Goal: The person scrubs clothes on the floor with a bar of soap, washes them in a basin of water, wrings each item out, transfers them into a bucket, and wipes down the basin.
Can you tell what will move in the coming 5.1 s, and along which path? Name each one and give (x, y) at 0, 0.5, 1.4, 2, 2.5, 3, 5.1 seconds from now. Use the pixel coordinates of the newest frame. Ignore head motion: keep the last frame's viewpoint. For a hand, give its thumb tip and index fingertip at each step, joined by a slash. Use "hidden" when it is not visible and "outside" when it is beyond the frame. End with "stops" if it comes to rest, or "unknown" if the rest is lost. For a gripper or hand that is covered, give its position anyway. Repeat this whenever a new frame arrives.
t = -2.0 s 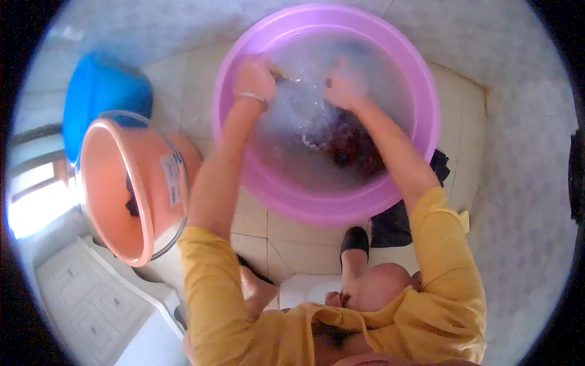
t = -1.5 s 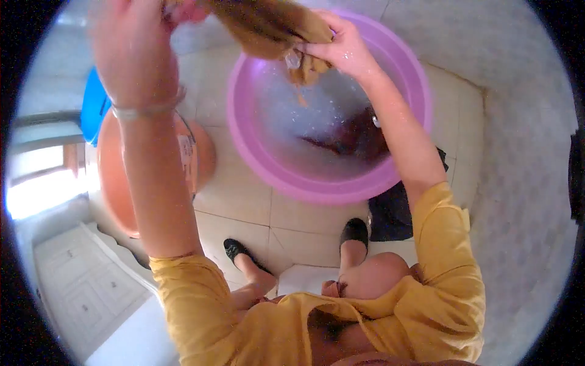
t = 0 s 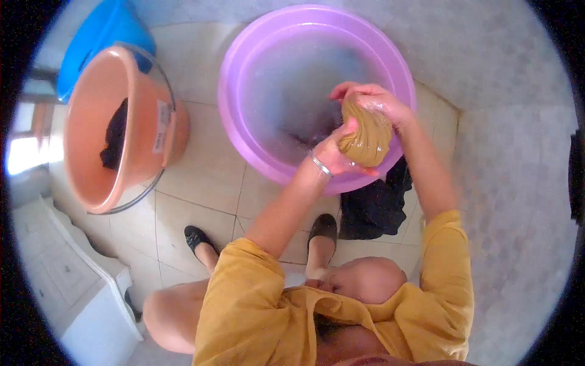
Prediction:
mustard yellow garment: (366, 131) (369, 124) (340, 101) (71, 95) (112, 137) stops
maroon garment: (322, 126) (322, 126) (322, 126) (348, 120) (424, 95) hidden (360, 37)
left hand: (346, 121)/(376, 126) (350, 117)/(395, 95) (362, 114)/(351, 106) (68, 103)/(62, 98) (377, 121)/(374, 78) unknown
right hand: (358, 104)/(347, 107) (394, 104)/(358, 96) (330, 74)/(335, 69) (341, 115)/(343, 104) unknown

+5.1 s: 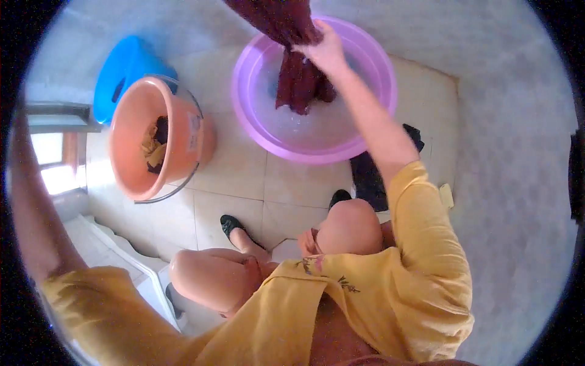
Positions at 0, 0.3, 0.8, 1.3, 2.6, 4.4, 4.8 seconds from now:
maroon garment: (292, 41) (261, 33) (298, 80) (326, 79) (317, 90) (160, 144) (160, 144)
dark blue garment: hidden (279, 89) hidden hidden hidden hidden (348, 86)
right hand: (299, 41)/(307, 25) outside (297, 71)/(289, 61) (373, 62)/(340, 56) (326, 75)/(322, 75) unknown

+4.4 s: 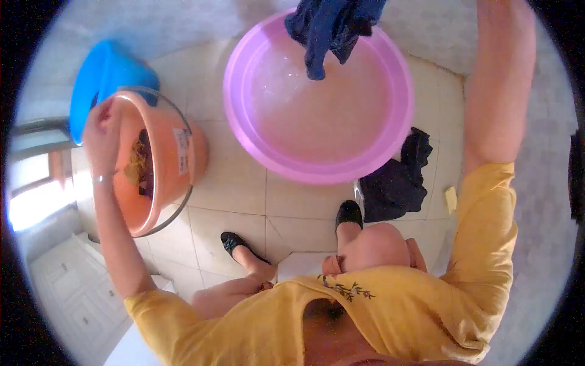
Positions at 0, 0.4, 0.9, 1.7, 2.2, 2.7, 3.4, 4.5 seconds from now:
dark blue garment: hidden (358, 90) (337, 69) (302, 104) (308, 106) (318, 29) (303, 81) (309, 139)

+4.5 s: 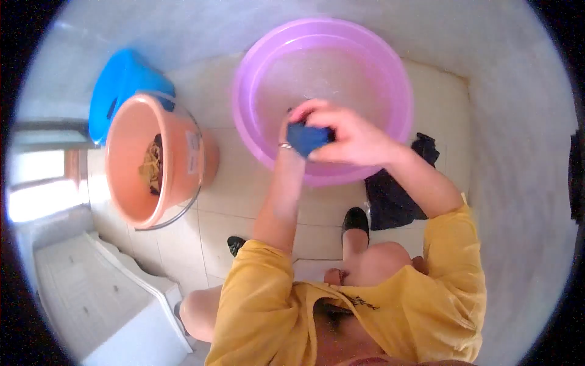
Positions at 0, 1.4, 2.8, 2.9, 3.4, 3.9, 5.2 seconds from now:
dark blue garment: (308, 137) (348, 104) (175, 111) (108, 147) (148, 163) stops
yellow sponge: (461, 203) (461, 203) (461, 203) (461, 203) (463, 191) (366, 82) (399, 125)
purple plastic basin: (323, 102) (323, 102) (323, 102) (323, 102) (323, 102) (321, 106) (339, 109)
left hand: (294, 104)/(315, 96) (323, 85)/(327, 82) (157, 103)/(150, 90) (88, 138)/(79, 130) (206, 129)/(205, 122) (226, 113)/(239, 111) (259, 128)/(266, 123)
right hand: (315, 146)/(306, 133) (361, 82)/(367, 80) (423, 86)/(418, 78) (455, 133)/(458, 121) (457, 194)/(468, 182) (367, 92)/(365, 79) (398, 120)/(393, 109)

